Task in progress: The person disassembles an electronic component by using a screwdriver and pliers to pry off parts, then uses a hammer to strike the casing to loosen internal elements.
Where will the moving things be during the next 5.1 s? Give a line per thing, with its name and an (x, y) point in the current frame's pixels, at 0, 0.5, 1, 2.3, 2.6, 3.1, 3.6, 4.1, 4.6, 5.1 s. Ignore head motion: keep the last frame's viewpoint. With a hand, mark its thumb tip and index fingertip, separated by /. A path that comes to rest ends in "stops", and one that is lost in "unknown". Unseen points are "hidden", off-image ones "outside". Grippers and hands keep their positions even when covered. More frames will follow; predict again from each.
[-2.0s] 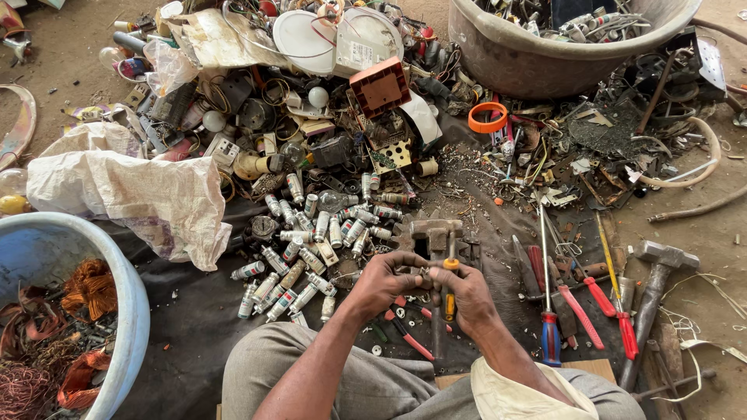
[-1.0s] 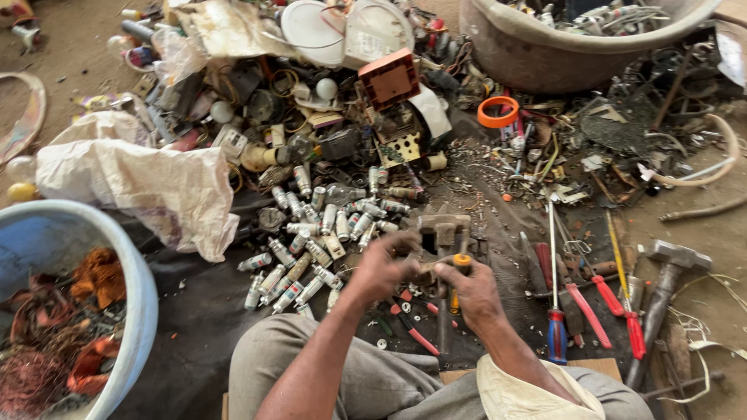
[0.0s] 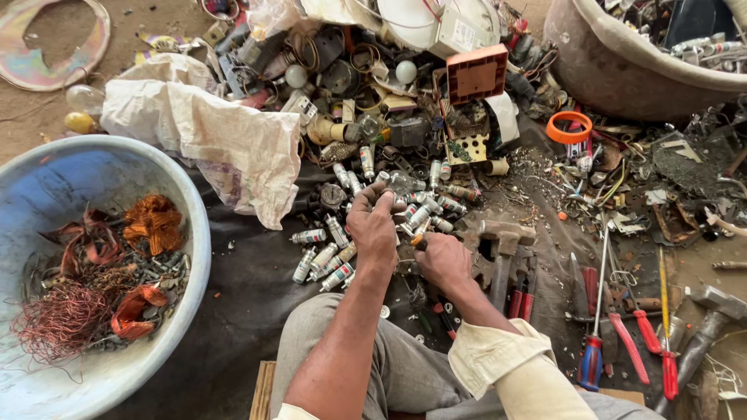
yellow and black screwdriver: (419, 243) (457, 249) (479, 329) (475, 330) (452, 345) (468, 357) stops
small dark metal part: (384, 194) (413, 236) hidden hidden hidden hidden hidden hidden hidden hidden
left hand: (387, 192)/(386, 184) (401, 208)/(417, 222) (154, 230)/(149, 212) (459, 312)/(463, 290) (419, 286)/(407, 268) (428, 289)/(431, 262) (380, 259)/(366, 242) (423, 285)/(416, 282) (465, 312)/(468, 299) (471, 293)/(475, 289)
right hand: (417, 249)/(423, 247) (434, 247)/(431, 240) (473, 342)/(473, 324) (473, 343)/(467, 332) (459, 356)/(451, 340) (491, 299)/(511, 285) (489, 298)/(496, 277) (484, 300)/(488, 284) (478, 288)/(470, 282) (490, 288)/(484, 285)

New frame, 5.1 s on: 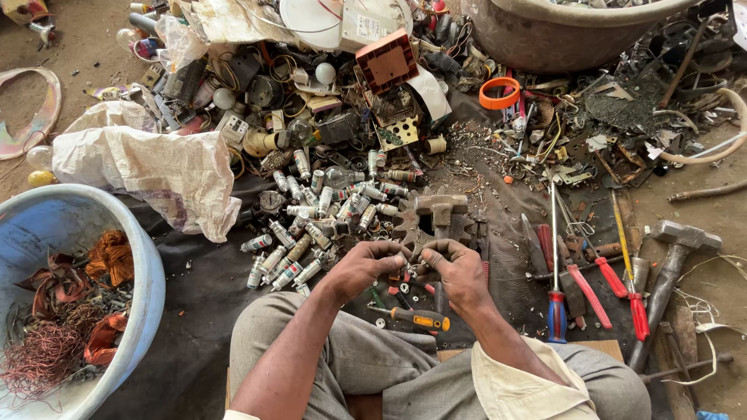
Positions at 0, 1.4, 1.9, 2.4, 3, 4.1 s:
small component with copper coil: (412, 261) (394, 247) (403, 250) (407, 250) (414, 262) (409, 255)
left hand: (403, 258)/(411, 255) (382, 244)/(386, 237) (385, 245)/(387, 231) (392, 247)/(394, 251) (404, 258)/(409, 260) (417, 263)/(411, 246)
right hand: (425, 252)/(422, 251) (416, 264)/(419, 248) (405, 266)/(421, 244) (409, 266)/(422, 237) (402, 268)/(410, 257) (415, 279)/(426, 238)

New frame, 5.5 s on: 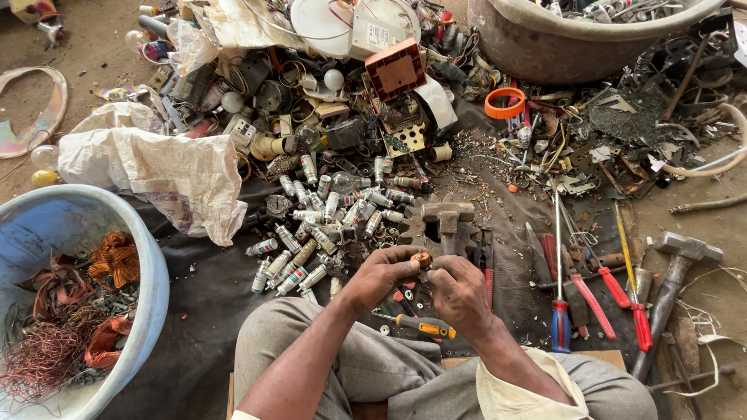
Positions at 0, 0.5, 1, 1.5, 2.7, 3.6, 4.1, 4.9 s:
left hand: (417, 260)/(430, 257) (417, 254)/(428, 260) (400, 245)/(414, 258) (401, 244)/(411, 262) (402, 244)/(407, 250) (410, 243)/(413, 248) (430, 261)/(425, 261) (425, 261)/(422, 272)
right hand: (432, 277)/(433, 275) (429, 277)/(427, 274) (406, 290)/(405, 270) (406, 289)/(407, 282) (428, 261)/(428, 263) (430, 263)/(433, 258) (436, 257)/(426, 268) (424, 270)/(425, 263)

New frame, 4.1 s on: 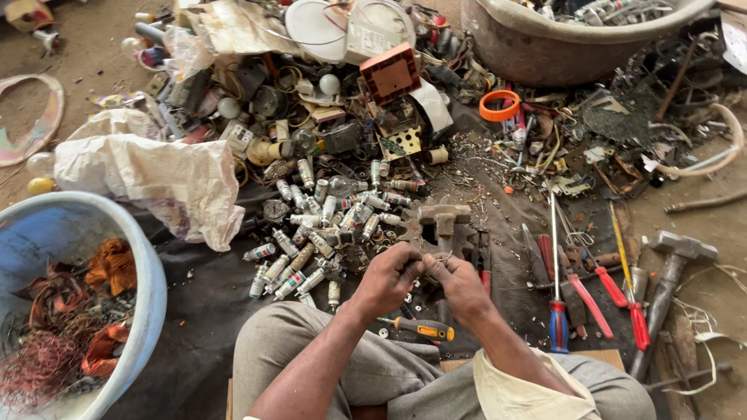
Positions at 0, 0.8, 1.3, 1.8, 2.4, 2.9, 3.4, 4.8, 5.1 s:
small component with copper coil: (420, 261) (423, 268) (401, 263) (422, 259) (405, 274) (414, 261) (428, 320) (411, 259) (417, 270)
left hand: (422, 262)/(418, 261) (417, 262)/(414, 273) (403, 255)/(404, 268) (415, 263)/(416, 257) (399, 259)/(405, 270) (403, 264)/(405, 262) (430, 295)/(433, 316) (405, 277)/(400, 215) (415, 283)/(414, 226)
right hand: (428, 258)/(419, 268) (417, 271)/(418, 264) (413, 281)/(407, 266) (430, 262)/(427, 249) (418, 280)/(413, 266) (420, 267)/(422, 247) (495, 232)/(494, 222) (417, 273)/(414, 253) (426, 274)/(425, 263)

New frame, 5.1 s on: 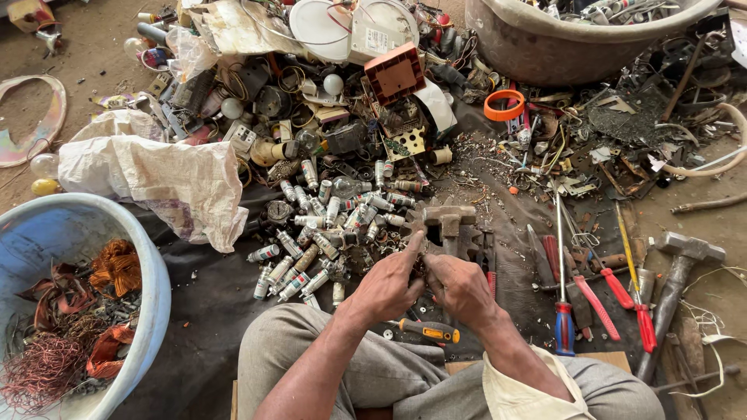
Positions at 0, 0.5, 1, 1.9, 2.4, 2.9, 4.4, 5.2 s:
small component with copper coil: (420, 268) (388, 249) (405, 250) (419, 252) (423, 254) (421, 252) (425, 244) (370, 214)
left hand: (418, 282)/(417, 225) (396, 263)/(386, 207) (410, 261)/(401, 217) (416, 263)/(410, 245) (423, 262)/(412, 248) (418, 261)/(410, 242) (407, 251)/(414, 240) (368, 223)/(364, 213)
right hand: (429, 272)/(428, 262) (530, 223)/(514, 214) (418, 269)/(410, 249) (437, 250)/(434, 240) (440, 259)/(432, 257) (437, 256)/(434, 251) (441, 247)/(437, 245) (418, 332)/(417, 313)

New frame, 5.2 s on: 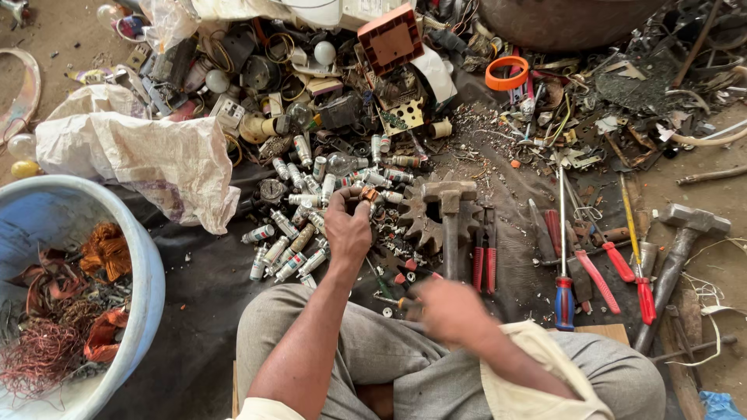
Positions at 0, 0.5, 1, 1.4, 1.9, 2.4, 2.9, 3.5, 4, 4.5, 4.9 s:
red-handled pliers: (484, 253) (485, 250) (486, 248) (472, 253) (399, 275) (402, 271) (406, 272) (429, 277) (481, 236) (458, 243) (432, 280)
small component with copper coil: (368, 194) (373, 192) (371, 208) (367, 190) (377, 193) (382, 196) (385, 197) (355, 184) (403, 243) (399, 229) (396, 220)
left hand: (365, 203)/(362, 193) (361, 193)/(364, 194) (361, 186)/(369, 193) (355, 184)/(366, 179) (374, 191)/(383, 179) (380, 196)/(390, 185) (382, 199)/(391, 186) (342, 178)/(363, 174) (412, 251)/(398, 238) (398, 246)/(393, 224) (393, 232)/(392, 209)
right hand: (418, 313)/(417, 293) (446, 249)/(446, 238) (478, 251)/(488, 258) (474, 262)/(465, 254) (413, 317)/(388, 292) (411, 306)/(396, 285) (404, 282)/(390, 293) (419, 284)/(425, 299) (478, 240)/(476, 246) (450, 262)/(446, 255) (441, 312)/(435, 292)

